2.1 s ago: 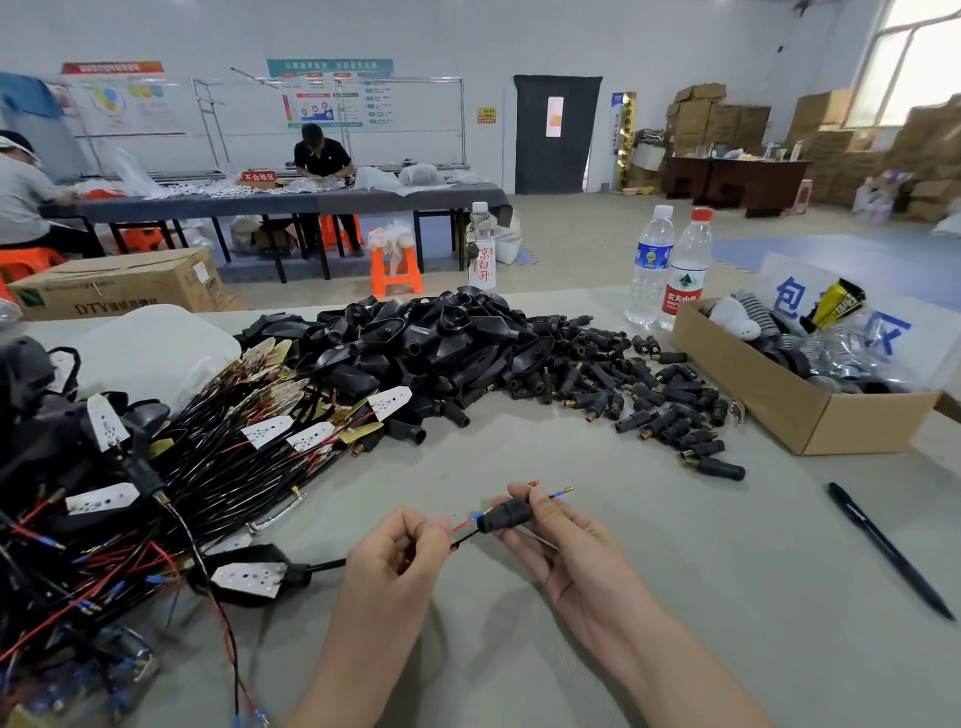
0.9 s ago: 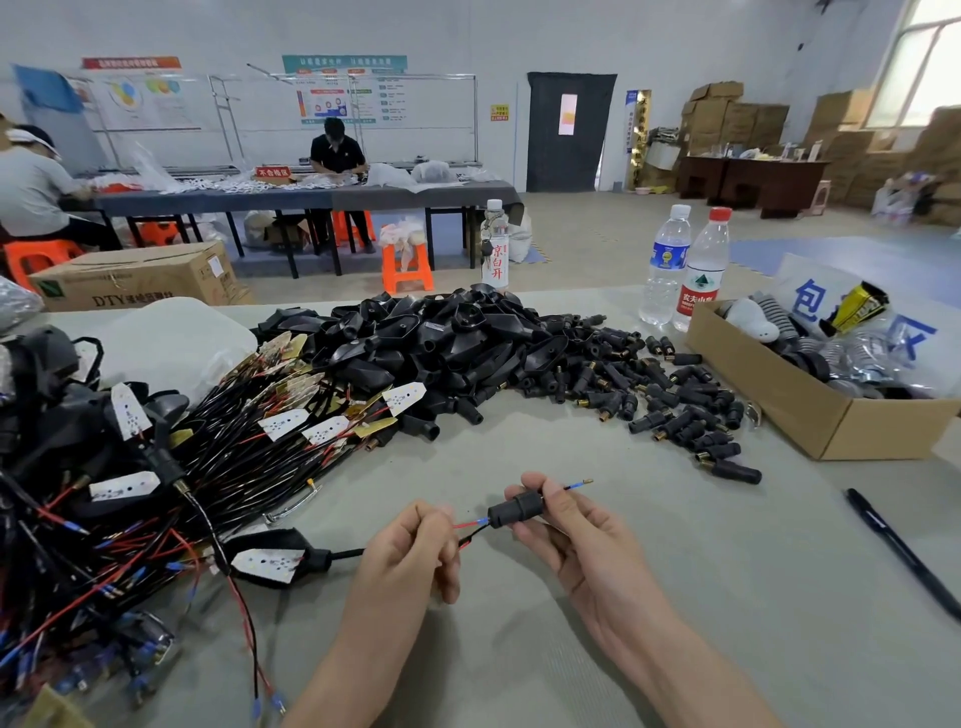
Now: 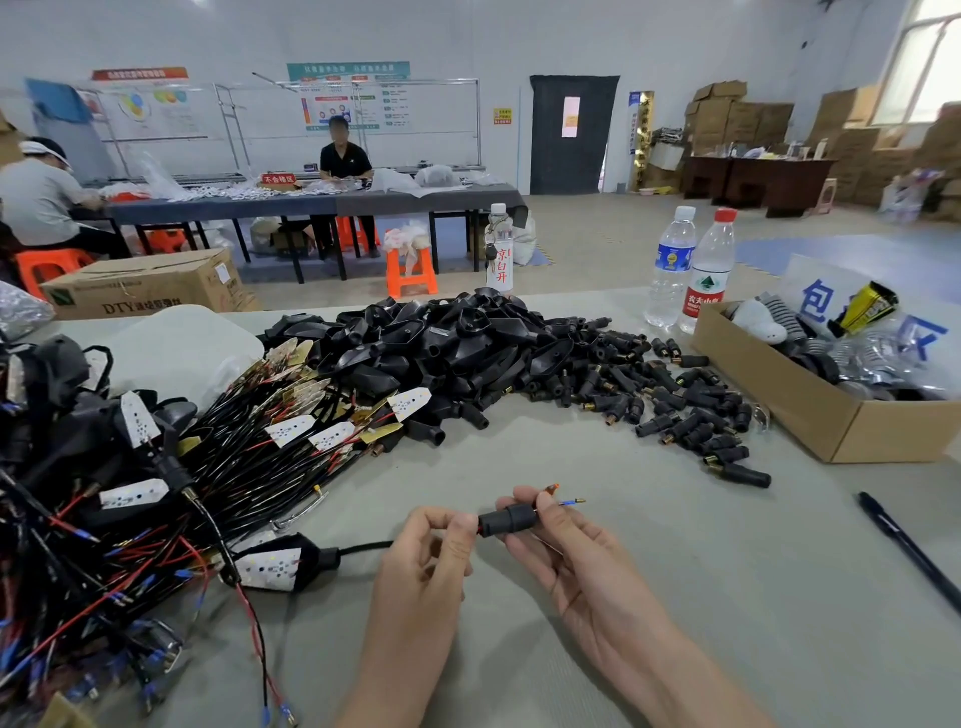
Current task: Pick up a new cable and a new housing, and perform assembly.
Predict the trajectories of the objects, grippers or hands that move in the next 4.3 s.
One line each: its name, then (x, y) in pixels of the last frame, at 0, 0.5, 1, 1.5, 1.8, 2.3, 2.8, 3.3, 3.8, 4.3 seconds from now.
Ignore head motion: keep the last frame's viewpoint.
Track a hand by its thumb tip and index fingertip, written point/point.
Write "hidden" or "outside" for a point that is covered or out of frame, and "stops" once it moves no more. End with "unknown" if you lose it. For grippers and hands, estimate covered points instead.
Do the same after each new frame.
black cable with white LED board and black housing: (375, 545) (376, 559) (387, 547) (384, 554) (384, 557) (389, 556) (390, 558) (452, 550) (461, 540) (462, 542)
black cylindrical connector: (508, 519) (517, 512) (535, 510) (532, 507) (516, 519) (522, 518) (529, 522) (512, 527) stops
left hand: (471, 513)/(476, 534) (483, 524)/(477, 554) (485, 532)/(493, 540) (481, 539)/(486, 535) (481, 540)/(486, 532) (484, 545)/(493, 545) (491, 550)/(499, 554) (484, 547)/(488, 551) (479, 548)/(488, 547) (473, 553)/(483, 549)
right hand: (541, 500)/(506, 500) (557, 486)/(517, 491) (576, 480)/(534, 488) (569, 484)/(530, 487) (553, 487)/(514, 496) (559, 486)/(527, 487) (559, 489)/(532, 501) (540, 501)/(514, 510) (541, 502)/(517, 498) (534, 506)/(520, 509)

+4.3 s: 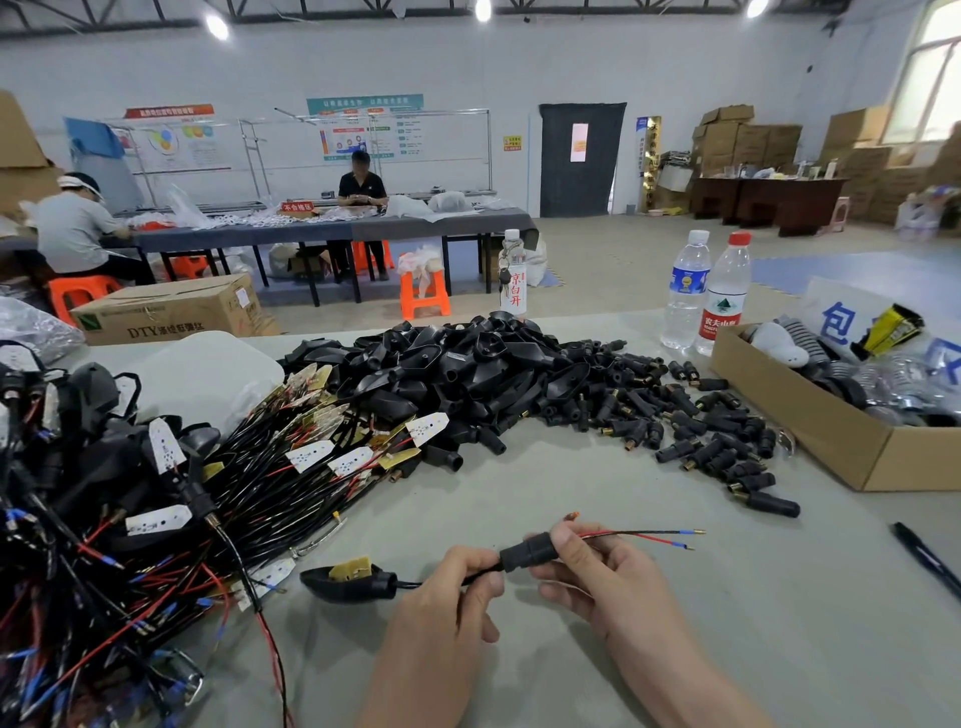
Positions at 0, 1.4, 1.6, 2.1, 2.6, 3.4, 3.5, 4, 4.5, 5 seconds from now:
black cable with white LED board and black housing: (483, 572) (546, 543) (580, 537) (614, 522) (601, 526) (590, 531) (589, 533) (591, 539) (586, 524) (615, 524)
black cylindrical connector: (529, 552) (495, 555) (510, 557) (542, 544) (550, 537) (546, 548) (544, 550) (537, 552) (531, 540) (545, 546)
left hand: (495, 584)/(506, 580) (483, 564)/(492, 542) (500, 569)/(503, 539) (495, 585)/(490, 544) (489, 578)/(493, 538) (487, 576)/(493, 557) (489, 579)/(495, 557) (495, 571)/(501, 544) (492, 586)/(491, 570) (496, 576)/(504, 553)
right hand: (557, 536)/(542, 539) (592, 516)/(566, 520) (549, 538)/(539, 542) (586, 515)/(571, 522) (576, 533)/(560, 510) (561, 551)/(544, 523) (558, 551)/(540, 527) (552, 558)/(530, 535) (606, 510)/(587, 515) (579, 526)/(568, 525)

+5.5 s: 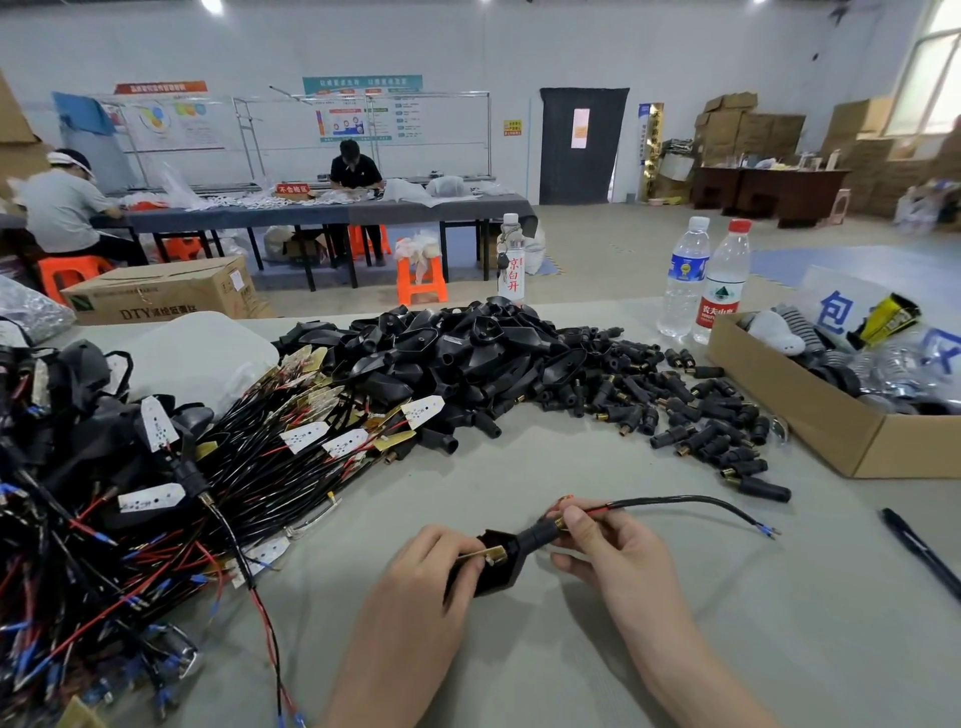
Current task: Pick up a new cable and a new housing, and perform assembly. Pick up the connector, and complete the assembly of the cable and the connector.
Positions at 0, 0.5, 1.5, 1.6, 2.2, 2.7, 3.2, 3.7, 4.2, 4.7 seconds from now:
black cable with white LED board and black housing: (604, 507) (604, 510) (607, 516) (612, 516) (551, 532) (390, 508) outside hidden hidden hidden
black cylindrical connector: (538, 534) (541, 535) (553, 537) (555, 537) (465, 529) (292, 460) outside hidden hidden hidden
left hand: (478, 560)/(487, 561) (476, 550)/(487, 554) (496, 595)/(501, 584) (495, 593)/(503, 579) (482, 535)/(504, 541) (326, 467)/(349, 477) outside (214, 416)/(221, 399) (341, 456)/(337, 456) (286, 259)/(304, 273)
right hand: (570, 514)/(556, 513) (572, 513)/(561, 512) (587, 517)/(574, 521) (592, 515)/(577, 520) (518, 537)/(500, 532) (373, 519)/(348, 514) (100, 563)/(49, 571) (393, 482)/(376, 466) (464, 484)/(451, 474) (459, 491)/(442, 478)

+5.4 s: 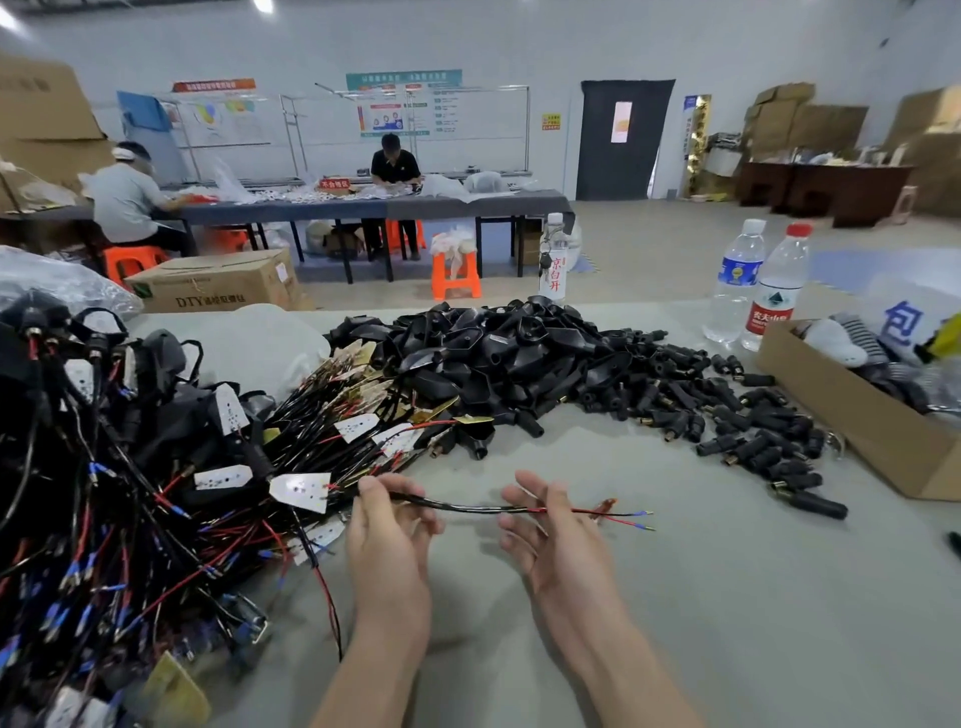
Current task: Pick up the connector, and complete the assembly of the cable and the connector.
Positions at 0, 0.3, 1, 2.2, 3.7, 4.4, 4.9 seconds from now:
black cable with white LED board and red lead: (458, 507) (449, 505) (356, 494) (403, 491) (415, 497) (421, 498) (433, 522)
black plastic lamp housing: hidden hidden (487, 444) (555, 482) (533, 498) (529, 531) (527, 533)
left hand: (371, 474)/(406, 485) (486, 497)/(489, 500) (378, 467)/(389, 467) (435, 477)/(455, 498) (470, 495)/(466, 501) (489, 504)/(490, 501) (552, 554)/(528, 510)
right hand: (548, 480)/(511, 478) (534, 482)/(494, 484) (477, 443)/(498, 447) (587, 522)/(589, 494) (571, 532)/(570, 506) (564, 533)/(565, 509) (603, 510)/(593, 498)

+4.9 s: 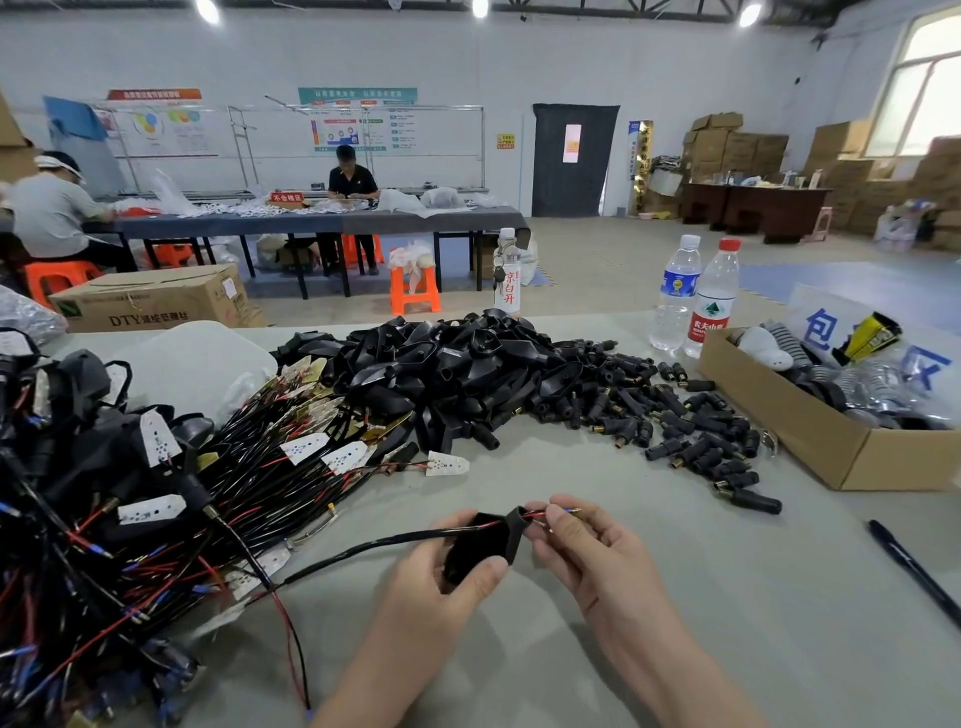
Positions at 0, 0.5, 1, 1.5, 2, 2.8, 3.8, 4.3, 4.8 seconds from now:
black cable with white LED board and red lead: (383, 542) (418, 514) (523, 468) (559, 508) (473, 563) (357, 639) (356, 637) (358, 634) (354, 643)
black plastic lamp housing: (480, 546) (455, 514) (407, 502) (421, 522) (366, 550) (246, 610) stops
black cylindrical connector: hidden hidden hidden hidden hidden (737, 471) (572, 516) (561, 526) (549, 524)
left hand: (505, 566)/(481, 523) (441, 517)/(459, 523) (396, 499)/(412, 502) (395, 520)/(409, 516) (366, 523)/(355, 489) (492, 556)/(494, 570) (495, 550)/(478, 556) (500, 539)/(483, 558) (493, 542)/(479, 569)
right hand: (554, 518)/(546, 506) (593, 504)/(597, 487) (679, 496)/(696, 485) (707, 493)/(720, 488) (593, 500)/(583, 480) (710, 495)/(725, 460) (581, 515)/(572, 509) (567, 524)/(562, 513) (557, 532)/(549, 515)

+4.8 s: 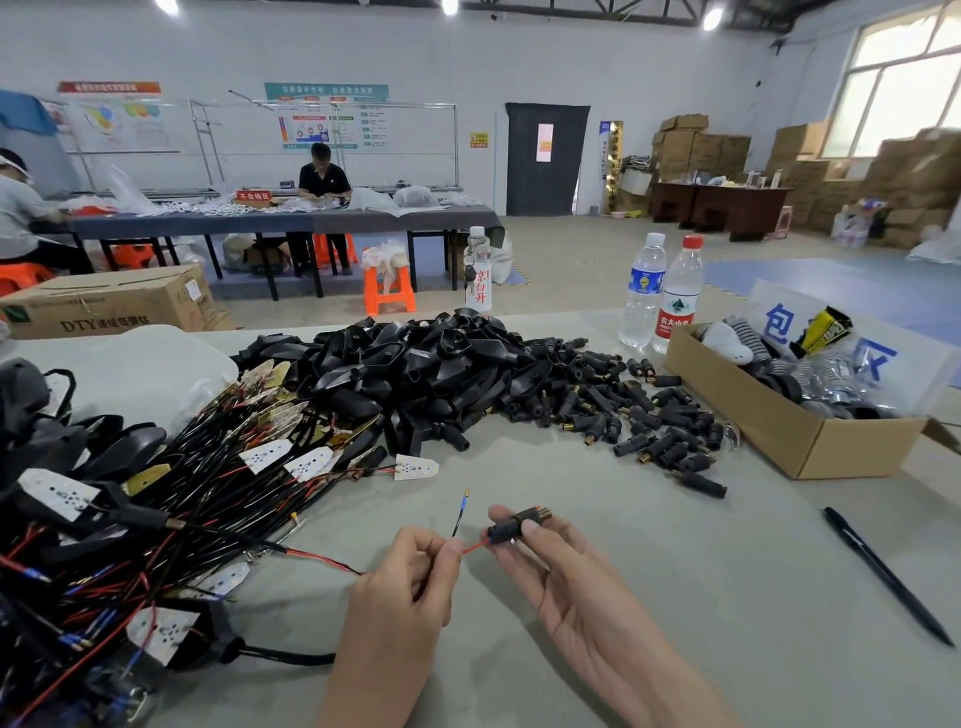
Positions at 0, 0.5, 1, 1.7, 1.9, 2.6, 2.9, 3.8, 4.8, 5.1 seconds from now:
black cable with white LED board and red lead: (312, 659) (313, 655) (302, 630) (310, 616) (311, 618) (313, 625) (316, 647) (318, 634) (316, 647) (316, 642)
black plastic lamp housing: (189, 633) (195, 632) (206, 627) (213, 623) (213, 624) (206, 626) stops
black cylindrical connector: (515, 525) (475, 539) (497, 532) (503, 528) (502, 529) (495, 533) (477, 548) (494, 533) stops
left hand: (458, 547)/(444, 574) (445, 543)/(448, 546) (402, 514)/(414, 551) (438, 542)/(430, 576) (438, 547)/(434, 577) (429, 529)/(429, 562) (445, 528)/(440, 566) (461, 556)/(460, 540) (459, 567)/(457, 564) (455, 556)/(459, 558)
right hand: (522, 533)/(515, 517) (503, 530)/(482, 532) (530, 521)/(509, 521) (536, 520)/(511, 521) (534, 519)/(510, 520) (526, 525)/(496, 531) (513, 533)/(490, 538) (527, 528)/(498, 537) (530, 524)/(505, 521) (515, 531)/(506, 520)

